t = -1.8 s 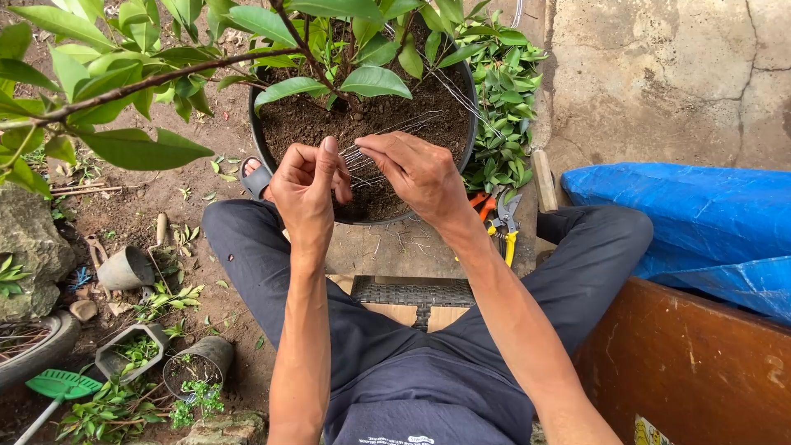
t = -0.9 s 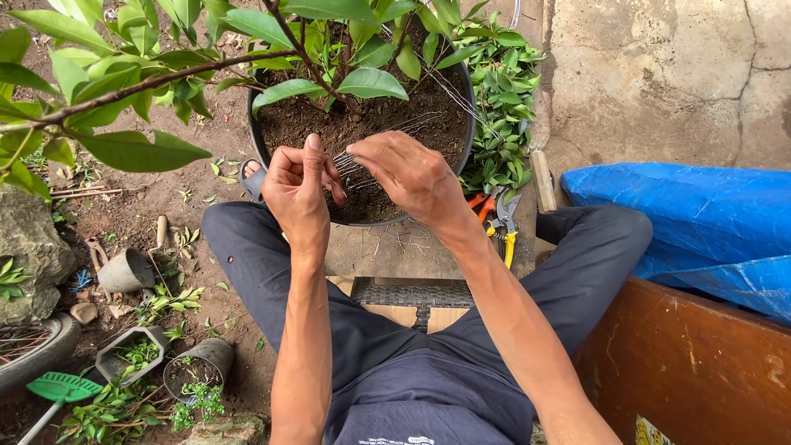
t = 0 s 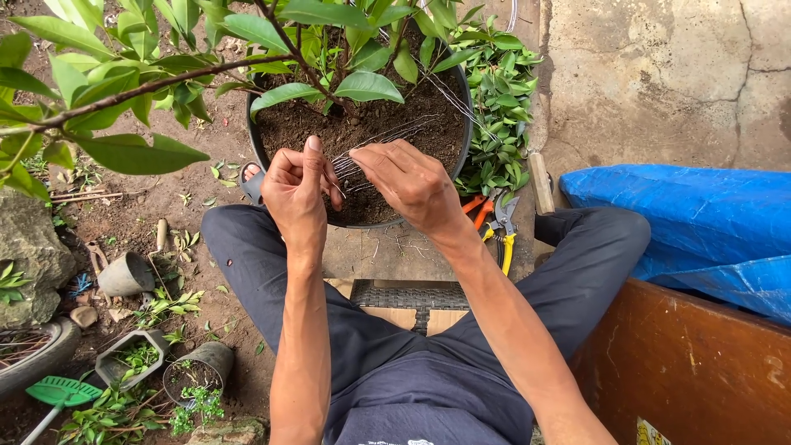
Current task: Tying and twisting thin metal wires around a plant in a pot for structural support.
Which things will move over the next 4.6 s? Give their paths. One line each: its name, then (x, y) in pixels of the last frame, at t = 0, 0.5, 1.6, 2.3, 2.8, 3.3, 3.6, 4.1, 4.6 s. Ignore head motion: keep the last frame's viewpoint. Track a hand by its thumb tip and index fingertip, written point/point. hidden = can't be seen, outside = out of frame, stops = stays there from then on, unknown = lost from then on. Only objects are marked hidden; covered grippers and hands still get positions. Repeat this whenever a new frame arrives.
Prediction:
thin twisted metal wire: (340, 155) (346, 151) (343, 156) (350, 151) (351, 153) (350, 148) (348, 145) (353, 144) (346, 153)
left hand: (316, 142)/(322, 170) (320, 142)/(327, 172) (317, 142)/(324, 168) (335, 142)/(337, 171) (345, 142)/(343, 175) (325, 139)/(334, 166) (315, 137)/(330, 164) (330, 148)/(321, 131) (329, 147)/(325, 139)
right hand: (361, 161)/(350, 158) (363, 158)/(354, 153) (367, 157)/(358, 159) (358, 156)/(358, 152) (360, 156)/(360, 156) (366, 146)/(362, 139) (376, 143)/(369, 140) (374, 141)/(367, 138) (363, 151)/(354, 144)

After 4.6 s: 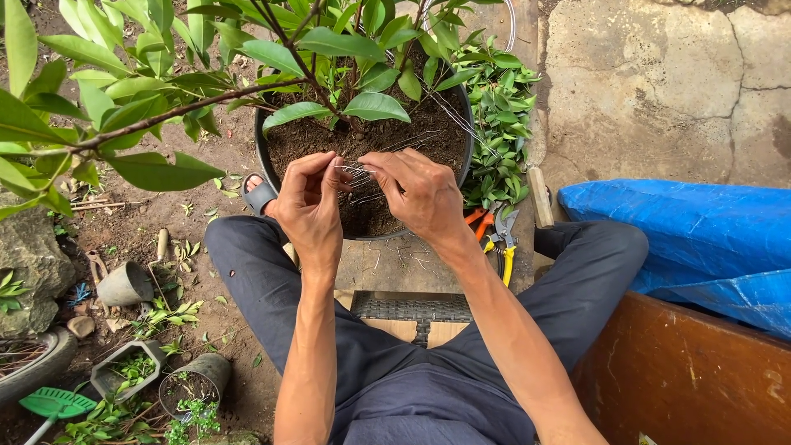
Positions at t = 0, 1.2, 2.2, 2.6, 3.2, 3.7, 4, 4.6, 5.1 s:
thin twisted metal wire: (352, 167) (354, 162) (354, 160) (353, 160) (350, 165) (347, 165) (351, 170) (357, 193) (353, 171)
left hand: (336, 161)/(332, 154) (339, 163)/(346, 169) (342, 161)/(340, 161) (344, 155)/(335, 158) (327, 159)/(327, 171) (320, 158)/(334, 173) (334, 163)/(341, 171) (352, 196)/(347, 197) (346, 176)/(342, 166)
right hand: (368, 166)/(359, 159) (372, 164)/(363, 166) (365, 167)/(362, 170) (364, 169)/(361, 170) (365, 168)/(362, 167) (364, 168)/(357, 161) (367, 171)/(355, 168) (367, 185)/(356, 184) (369, 167)/(358, 160)

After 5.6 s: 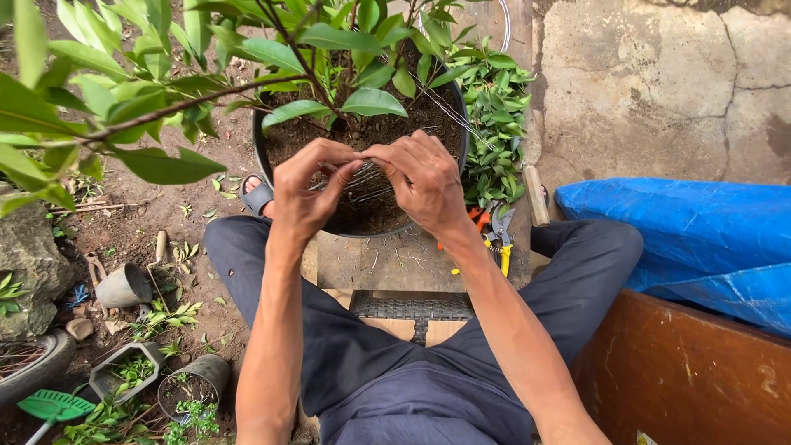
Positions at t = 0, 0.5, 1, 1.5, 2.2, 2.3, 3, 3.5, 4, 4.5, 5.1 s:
thin twisted metal wire: (365, 157) (355, 162) (356, 154) (358, 158) (356, 163) (357, 163) (355, 160) (354, 160) stops
left hand: (363, 162)/(361, 161) (356, 171)/(351, 175) (351, 160)/(352, 163) (351, 163)/(354, 157) (339, 160)/(354, 160) (339, 159)/(354, 161) (335, 158)/(343, 157) (335, 158)/(339, 154) (326, 155)/(336, 146) (317, 152)/(324, 147) (307, 147)/(324, 153)

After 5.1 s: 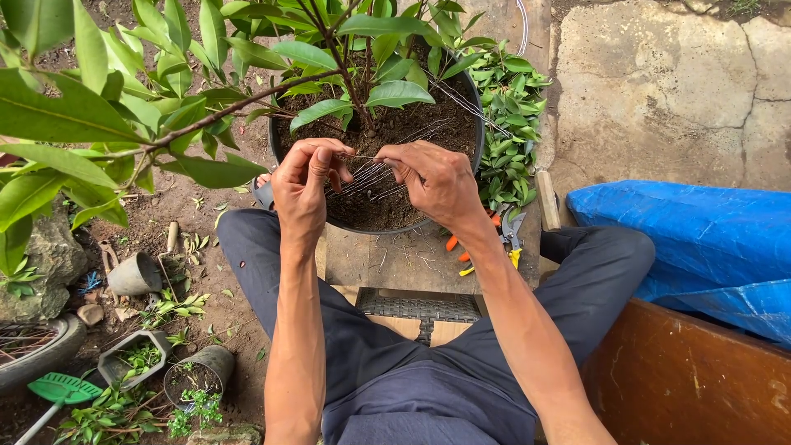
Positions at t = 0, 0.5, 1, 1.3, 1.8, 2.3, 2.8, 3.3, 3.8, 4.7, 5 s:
left hand: (325, 145)/(341, 151) (350, 149)/(354, 150) (342, 146)/(354, 139) (341, 147)/(355, 136) (339, 145)/(349, 136) (343, 147)/(348, 134) (334, 145)/(343, 136) (332, 146)/(339, 137) (348, 154)/(344, 146) (355, 158)/(356, 152) (355, 157)/(354, 151)

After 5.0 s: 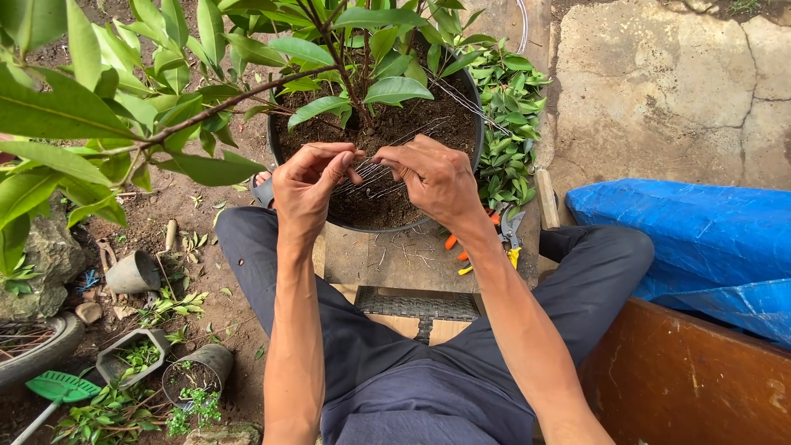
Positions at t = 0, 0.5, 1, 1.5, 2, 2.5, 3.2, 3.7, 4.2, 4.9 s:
left hand: (354, 155)/(353, 149) (352, 154)/(354, 145) (350, 151)/(355, 140) (346, 149)/(352, 137) (355, 152)/(364, 151) (308, 140)/(326, 144) (329, 143)/(332, 137) (345, 148)/(353, 146) (340, 148)/(357, 151) (348, 153)/(362, 157)

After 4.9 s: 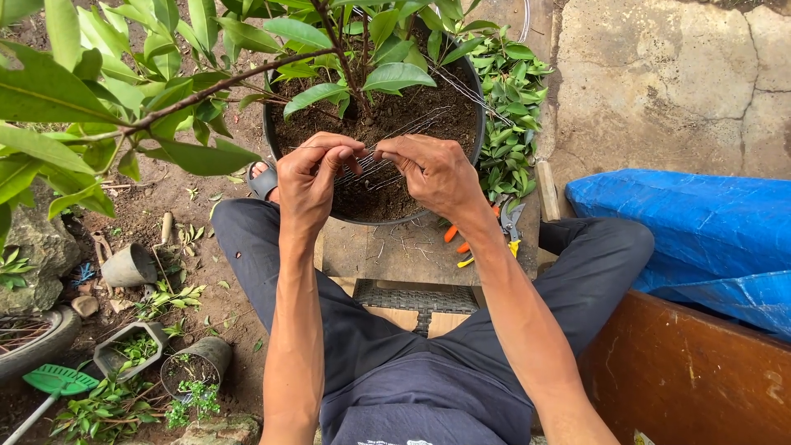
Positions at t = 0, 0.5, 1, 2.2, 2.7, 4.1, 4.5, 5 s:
thin twisted metal wire: (368, 152) (353, 146) (371, 119) (376, 142) (384, 143) hidden hidden hidden
short thin wire piece: (379, 250) (379, 250) (379, 250) (379, 250) (379, 250) hidden hidden (388, 281)
left hand: (346, 143)/(360, 148) (334, 136)/(349, 145) (305, 129)/(308, 127) (338, 160)/(332, 159) (343, 166)/(332, 160) (374, 235)/(365, 229) (370, 235)/(369, 236) (379, 278)/(379, 276)
right hand: (383, 149)/(367, 151) (382, 146)/(374, 147) (438, 102)/(427, 96) (482, 105)/(494, 82) (473, 110)/(476, 91) (428, 128)/(400, 128) stops

